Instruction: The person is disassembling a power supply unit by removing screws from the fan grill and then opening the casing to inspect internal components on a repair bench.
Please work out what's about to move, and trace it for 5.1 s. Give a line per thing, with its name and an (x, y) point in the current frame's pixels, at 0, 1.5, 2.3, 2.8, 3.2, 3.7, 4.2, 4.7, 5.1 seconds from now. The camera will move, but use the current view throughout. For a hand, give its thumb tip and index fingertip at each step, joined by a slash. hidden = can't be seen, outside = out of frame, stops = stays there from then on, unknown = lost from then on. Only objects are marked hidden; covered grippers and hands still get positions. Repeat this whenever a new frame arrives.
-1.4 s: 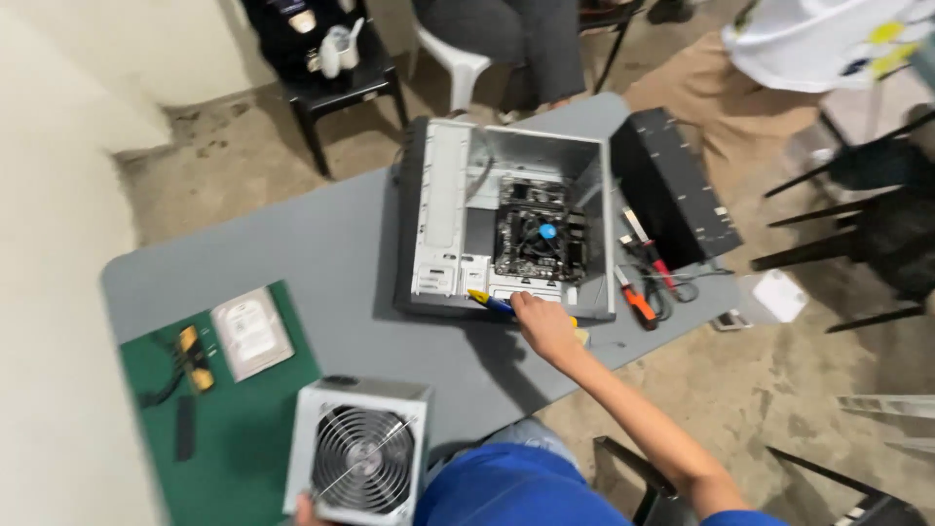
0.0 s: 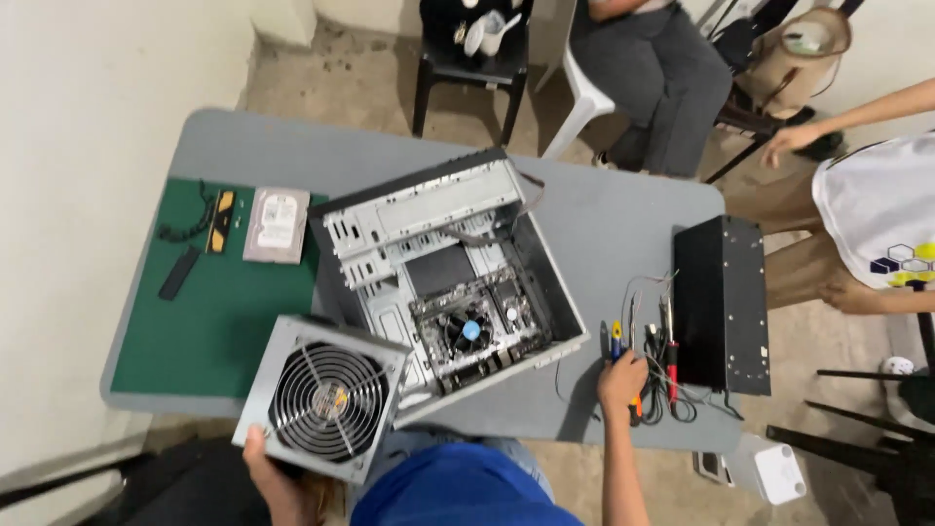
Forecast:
grey metal power supply unit with cables: (324, 399) (463, 310) (417, 289) (326, 343) (432, 330) (502, 345) (433, 345) (435, 351) (432, 354)
blue-handled brush and yellow tool: (612, 355) (617, 387) stops
left hand: (254, 433)/(288, 395) (430, 443)/(340, 345) (326, 414)/(306, 272) (219, 263)/(262, 222) (349, 283)/(361, 233) (407, 132)/(434, 142) (455, 248)/(451, 225) (462, 291)/(425, 245) (447, 307)/(433, 280)
right hand: (612, 365)/(630, 358) (547, 330)/(510, 288) (453, 349)/(468, 266) (513, 305)/(399, 273) (528, 355)/(489, 322) (562, 377)/(557, 310) (430, 377)/(450, 294) (424, 374)/(448, 304) (412, 384)/(435, 319)

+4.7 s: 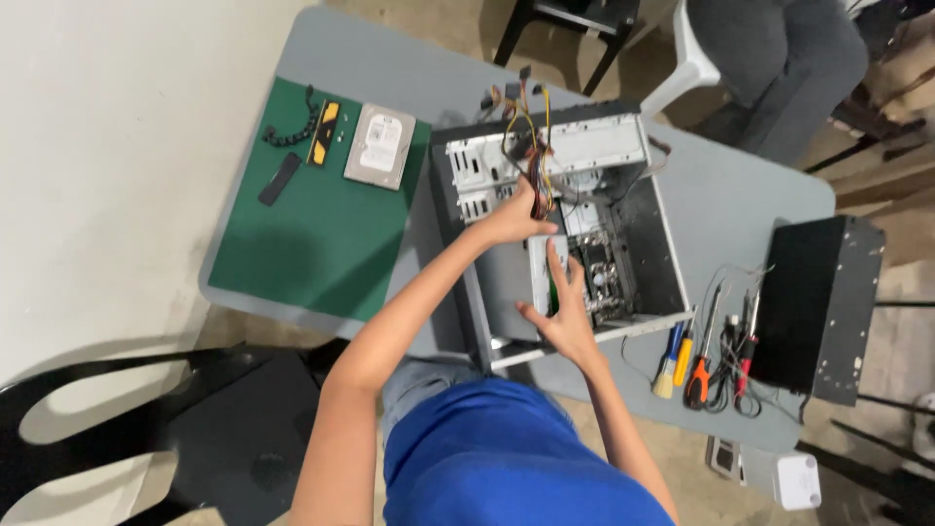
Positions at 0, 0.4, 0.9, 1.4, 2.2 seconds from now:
grey metal power supply unit with cables: (523, 285) (515, 288) (511, 300) (499, 299) (510, 338)
open computer tower case: (562, 234) (562, 234) (620, 234) (641, 223) (581, 230)
left hand: (559, 231)/(523, 178) (533, 246)/(523, 216) (508, 273)/(495, 253) (482, 302)/(481, 259) (483, 358)/(473, 322)
right hand: (515, 304)/(549, 241) (498, 312)/(527, 254) (514, 296)/(512, 261) (520, 294)/(538, 257) (523, 325)/(539, 319)

